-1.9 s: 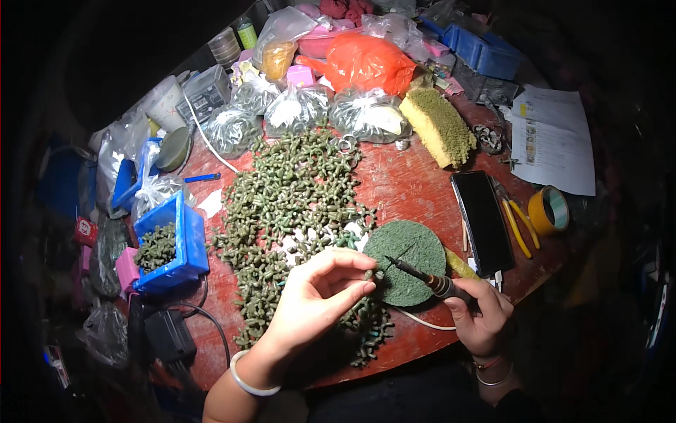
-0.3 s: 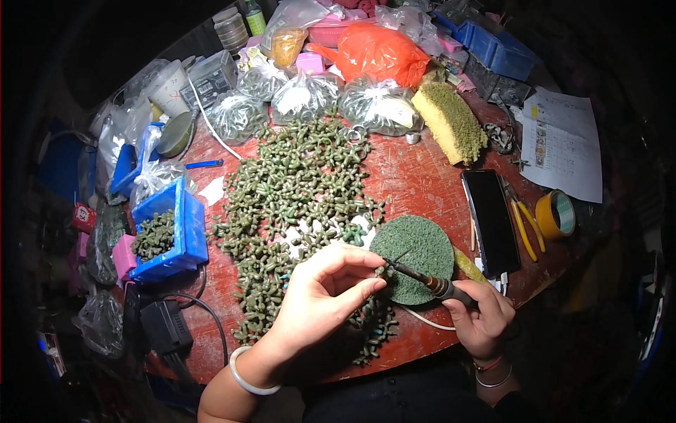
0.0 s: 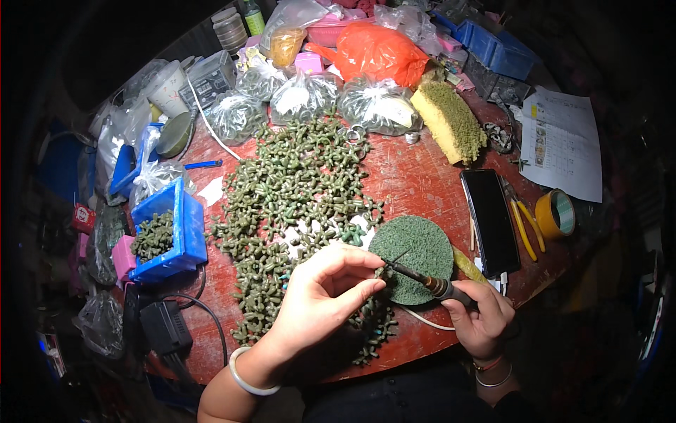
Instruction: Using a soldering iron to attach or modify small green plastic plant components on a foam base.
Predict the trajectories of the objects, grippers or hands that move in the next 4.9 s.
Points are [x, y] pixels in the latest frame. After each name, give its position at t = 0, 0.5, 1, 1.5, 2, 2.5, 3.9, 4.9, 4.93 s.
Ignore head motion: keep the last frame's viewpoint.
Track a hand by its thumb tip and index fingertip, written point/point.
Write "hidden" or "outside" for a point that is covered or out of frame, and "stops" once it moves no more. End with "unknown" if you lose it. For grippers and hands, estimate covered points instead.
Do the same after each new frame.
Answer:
soldering iron: [438, 287] [459, 279] [458, 279] [454, 278] [451, 276] [453, 276] hidden [432, 286] [432, 286]
small green plastic plant piece: [384, 273] [383, 272] [340, 249] [315, 251] [318, 259] [321, 266] stops
right hand: [445, 299]/[460, 282] [458, 295]/[477, 278] [457, 296]/[477, 278] [455, 296]/[475, 278] [456, 292]/[475, 277] [464, 296]/[481, 282] unknown

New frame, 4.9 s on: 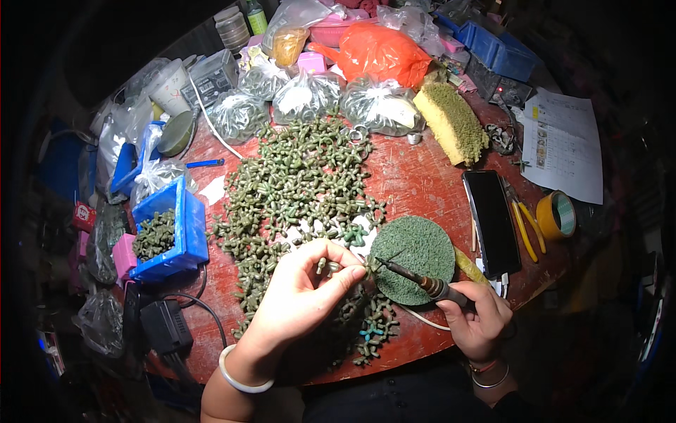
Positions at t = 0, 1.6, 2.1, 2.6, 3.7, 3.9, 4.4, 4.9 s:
soldering iron: [433, 287] [461, 280] [457, 281] [458, 281] [432, 290] [433, 291] [428, 289] [428, 288]
small green plastic plant piece: [324, 268] [314, 254] hidden hidden hidden hidden hidden hidden
small green plastic plant piece: [372, 270] [354, 258] [328, 231] [318, 228] [370, 272] stops
left hand: [360, 272]/[354, 270] [342, 262]/[340, 260] [310, 232]/[318, 233] [309, 232]/[319, 213] [362, 280]/[377, 267] [365, 280]/[378, 270] stops
right hand: [440, 302]/[457, 285] [460, 300]/[478, 281] [456, 297]/[475, 281] [455, 298]/[474, 282] [437, 306]/[456, 286] stops

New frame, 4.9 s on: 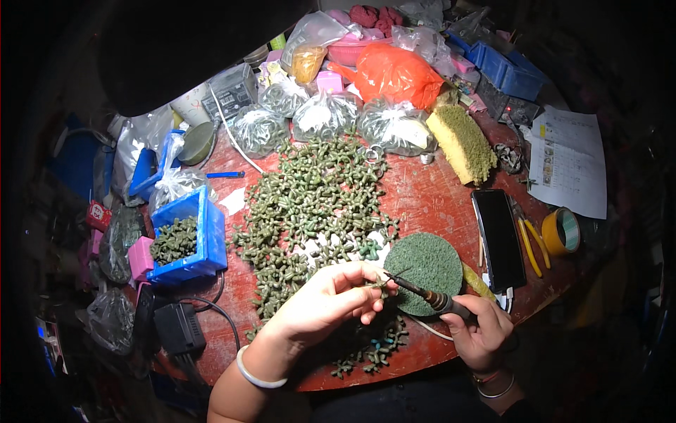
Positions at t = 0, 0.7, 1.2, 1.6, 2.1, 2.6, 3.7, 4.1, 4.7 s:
soldering iron: [436, 300] [452, 297] [446, 298] [450, 297] [447, 298] [464, 288] [456, 295] [442, 298] hidden
small green plastic plant piece: [381, 286] [292, 247] hidden hidden hidden hidden hidden hidden hidden
small green plastic plant piece: hidden hidden hidden hidden hidden [348, 260] [380, 279] stops
left hand: [377, 296]/[389, 286] [321, 248]/[313, 237] [327, 248]/[321, 240] [276, 205]/[327, 223] [335, 252]/[326, 248] [343, 260]/[342, 255] [383, 294]/[387, 263] [380, 292]/[387, 263] [377, 291]/[385, 265]
right hand: [443, 314]/[460, 297] [450, 315]/[469, 295] [448, 316]/[466, 296] [450, 315]/[468, 298] [448, 314]/[466, 297] [467, 306]/[483, 291] [463, 307]/[475, 290] [449, 310]/[461, 291] unknown

